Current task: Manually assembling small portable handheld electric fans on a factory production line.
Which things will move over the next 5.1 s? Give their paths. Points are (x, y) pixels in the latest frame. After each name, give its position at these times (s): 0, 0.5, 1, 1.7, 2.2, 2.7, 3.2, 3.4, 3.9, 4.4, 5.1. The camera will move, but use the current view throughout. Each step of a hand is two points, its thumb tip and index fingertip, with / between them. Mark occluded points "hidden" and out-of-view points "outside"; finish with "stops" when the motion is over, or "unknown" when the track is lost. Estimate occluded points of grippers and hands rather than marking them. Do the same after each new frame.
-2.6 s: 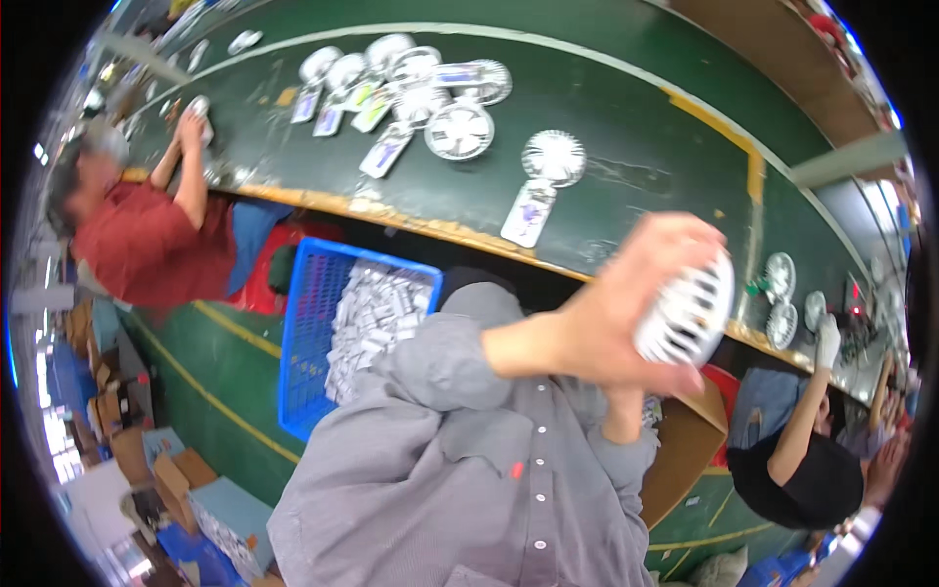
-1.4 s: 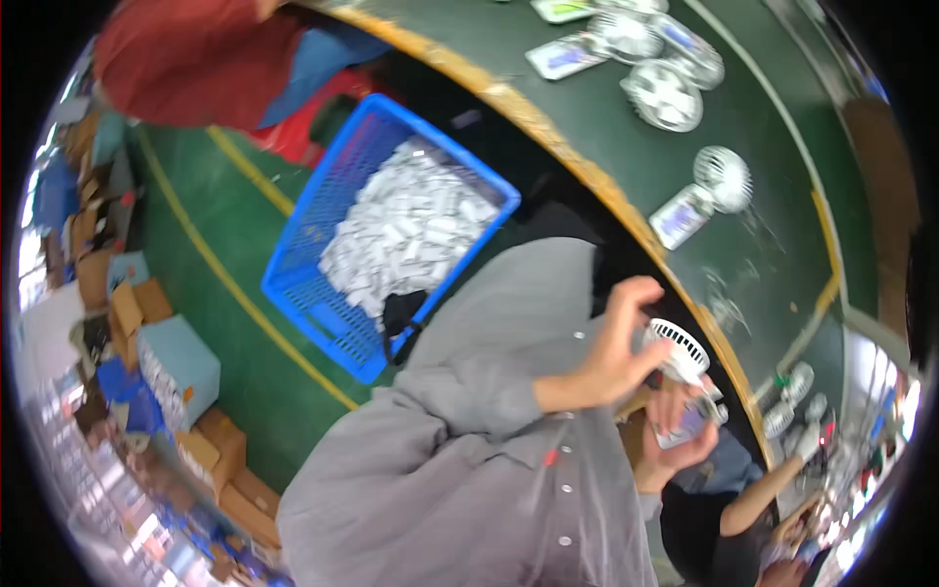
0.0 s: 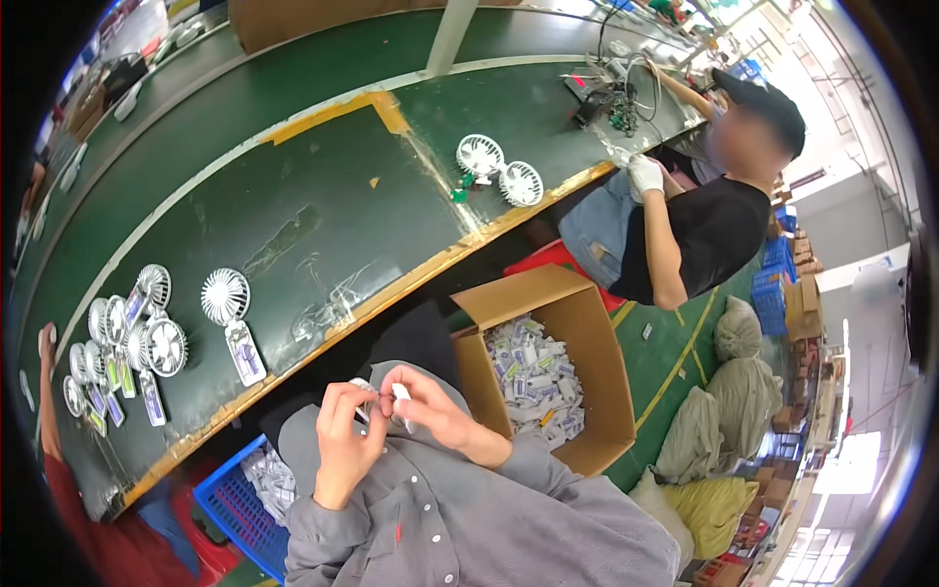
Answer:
white round fan head: (361, 390) (389, 362) (406, 358) (407, 390) (319, 376) (383, 327) (419, 313) (407, 317) (449, 308) (507, 249) (519, 169)
white round fan head: (225, 295) (225, 295) (225, 295) (225, 295) (225, 295) (225, 295) (225, 295) (225, 295) (225, 295) (225, 295) (267, 281)
white fan handle with battery: (402, 405) (429, 421) (436, 425) (496, 461) hidden hidden hidden hidden hidden hidden hidden
white fan handle with battery: (245, 354) (245, 354) (245, 354) (245, 354) (245, 354) (245, 354) (245, 354) (245, 354) (245, 354) (256, 357) (271, 362)
left hand: (376, 408)/(372, 397) (387, 403)/(387, 394) (398, 399)/(404, 386) (438, 439)/(443, 428) (322, 388)/(313, 375) (336, 377)/(326, 362) (346, 373)/(345, 355) (336, 377)/(335, 360) (316, 345)/(297, 326) (272, 323)/(239, 293) (284, 303)/(260, 252)
right hand: (392, 402)/(387, 393) (396, 399)/(405, 400) (405, 394)/(412, 395) (460, 438)/(464, 446) (507, 382)/(515, 357) (419, 324)/(391, 314) (445, 317)/(432, 294) (435, 319)/(420, 301) (470, 315)/(447, 311) (516, 249)/(493, 248) (530, 171)/(526, 172)

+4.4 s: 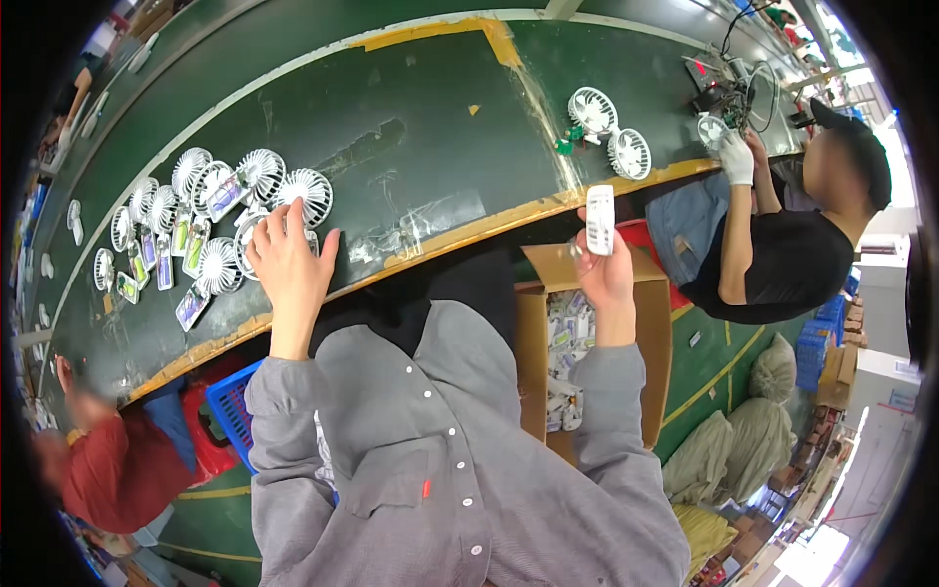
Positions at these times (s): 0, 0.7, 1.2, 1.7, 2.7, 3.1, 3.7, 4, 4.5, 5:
white round fan head: (600, 219) (625, 139) stops
white round fan head: (304, 195) (334, 189) (456, 234) (451, 288) (445, 353) (315, 324) (486, 309) (569, 302) (578, 195) (590, 125)
white round fan head: (252, 242) (252, 242) (252, 242) (252, 242) (252, 242) (252, 242) (252, 242) (277, 237) (187, 221) (338, 265)
white fan handle with battery: (306, 275) (320, 279) (499, 281) (513, 326) (536, 434) hidden hidden hidden hidden hidden
white fan handle with battery: hidden hidden hidden hidden hidden hidden hidden hidden (333, 144) (438, 254)
left hand: (329, 238)/(298, 201) (347, 219)/(330, 161) (470, 298)/(434, 171) (456, 325)/(440, 261) (506, 393)/(508, 387) (425, 361)/(430, 353) (320, 260)/(267, 206) (298, 256)/(263, 219) (135, 273)/(179, 189) (245, 265)/(318, 230)
right hand: (607, 221)/(584, 213) (636, 144)/(630, 143) (457, 301)/(478, 228) (529, 331)/(507, 316) (524, 391)/(532, 391) (568, 370)/(579, 352) (552, 275)/(470, 255) (617, 264)/(534, 246) (626, 197)/(590, 176) (571, 148)/(581, 134)

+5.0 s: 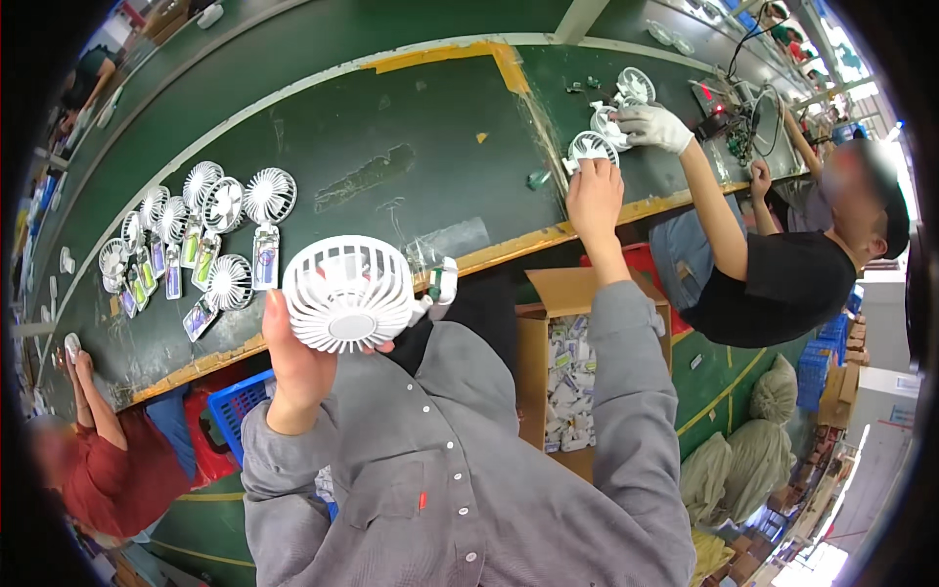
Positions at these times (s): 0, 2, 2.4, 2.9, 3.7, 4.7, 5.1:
white round fan head: (593, 153) (631, 126) stops
white round fan head: (348, 293) (413, 355) (384, 348) (334, 334) (561, 258) (589, 143) (588, 149)
white round fan head: (270, 195) (270, 195) (270, 195) (270, 195) (310, 195) (258, 288) (352, 279)
white fan handle with battery: (443, 283) hidden (516, 438) hidden hidden hidden hidden
white fan handle with battery: (266, 258) (266, 258) (266, 258) (266, 258) hidden (372, 320) (407, 390)
left hand: (256, 290)/(327, 257) (462, 403)/(474, 396) (484, 410)/(488, 406) (440, 362)/(443, 355) (323, 230)/(296, 191) (246, 369)/(241, 238) (362, 361)/(334, 232)
right hand: (574, 175)/(584, 161) (478, 401)/(478, 410) (506, 407)/(505, 416) (566, 390)/(586, 365) (605, 265)/(575, 232) (570, 166)/(582, 143) (428, 395)/(411, 384)

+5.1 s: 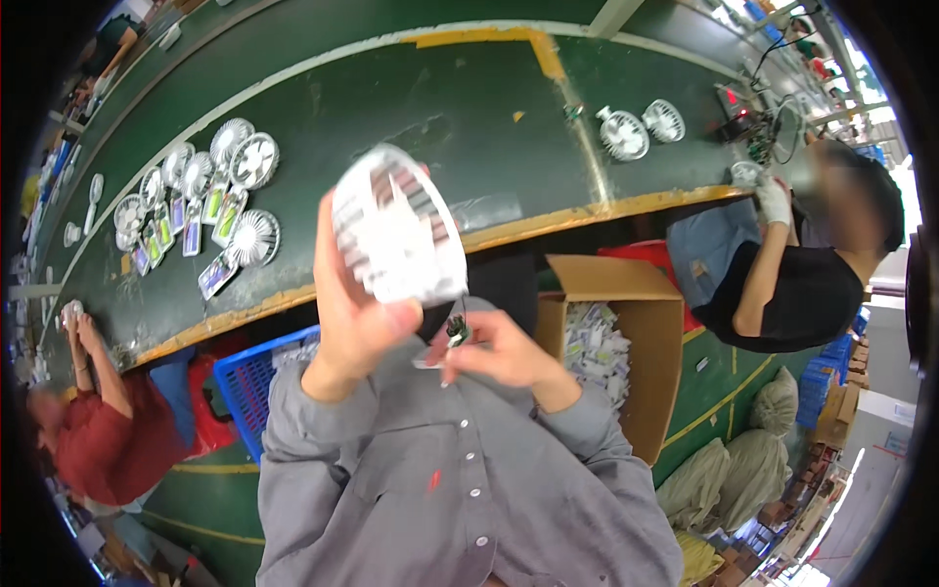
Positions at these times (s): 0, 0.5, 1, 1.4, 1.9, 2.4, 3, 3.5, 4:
white round fan head: (399, 227) (415, 277) (428, 315) (414, 344) (502, 339) (554, 240) (583, 170) (608, 134) (608, 134)
white round fan head: (254, 238) (254, 238) (254, 238) (254, 238) (254, 238) (254, 238) (285, 263) (326, 233) (395, 247)
white fan handle with battery: (440, 349) (493, 375) (496, 412) (576, 415) hidden hidden hidden hidden hidden
white fan handle with battery: (217, 274) (217, 274) (217, 274) (217, 274) (217, 274) (217, 274) (227, 284) (392, 249) (518, 325)
left hand: (412, 302)/(383, 181) (481, 338)/(484, 293) (483, 375)/(494, 369) (372, 320)/(373, 311) (442, 272)/(436, 253) (304, 259)/(268, 229) (296, 277)/(263, 243) (293, 265)/(316, 197) (348, 259)/(396, 230)
right hand: (455, 361)/(437, 350) (504, 336)/(488, 335) (504, 377)/(498, 387) (594, 390)/(585, 384) (478, 348)/(529, 278) (586, 259)/(540, 238) (596, 198)/(594, 188) (520, 218)/(551, 154) (537, 327)/(520, 285)

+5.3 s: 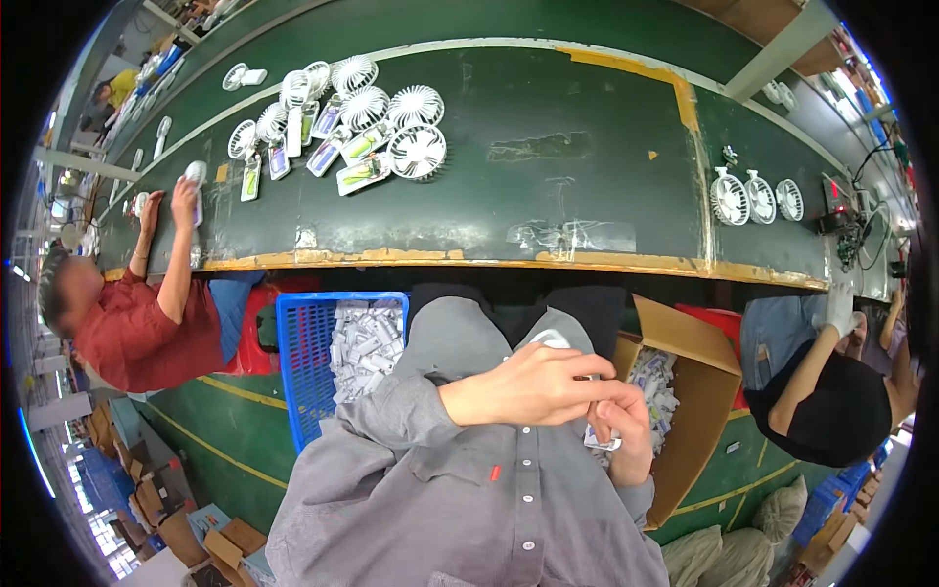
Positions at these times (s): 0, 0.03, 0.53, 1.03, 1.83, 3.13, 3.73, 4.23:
white round fan head: (550, 343) (555, 342) hidden hidden (621, 310) (743, 217) stops
white round fan head: (417, 151) (417, 151) (417, 151) (417, 151) (417, 151) (534, 249) (507, 277) (484, 300)
white fan handle with battery: (362, 173) (362, 173) (362, 173) (362, 173) (362, 173) (589, 311) (597, 375) (591, 406)
left hand: (590, 398)/(607, 391) (589, 397)/(607, 390) (580, 413)/(596, 409) (535, 317)/(547, 308) (496, 196)/(471, 161) (520, 272)/(559, 236) (569, 333)/(594, 303) (556, 371)/(562, 364)
right hand: (603, 404)/(591, 410) (602, 404)/(589, 411) (597, 420)/(586, 430) (639, 420)/(656, 409) (650, 306)/(634, 281) (564, 330)/(576, 278) (670, 367)/(597, 360) (575, 365)/(560, 368)

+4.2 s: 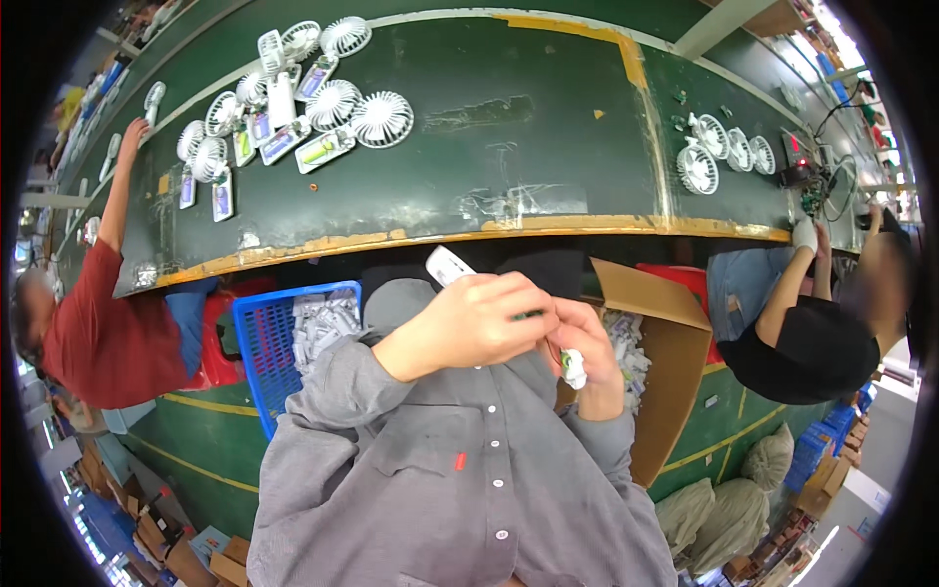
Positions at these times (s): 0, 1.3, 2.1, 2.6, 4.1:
white round fan head: (450, 269) (554, 289) (651, 227) (683, 157) (688, 153)
white round fan head: (381, 119) (381, 119) (402, 101) (455, 133) (486, 276)
white fan handle with battery: (324, 148) (324, 148) (417, 153) (506, 243) hidden
left hand: (533, 333)/(539, 325) (464, 160)/(450, 101) (418, 122)/(384, 64) (355, 120)/(448, 83) (543, 339)/(544, 334)
right hand: (552, 325)/(536, 330) (587, 294)/(559, 257) (684, 221)/(656, 211) (691, 167)/(693, 175) (559, 341)/(560, 348)

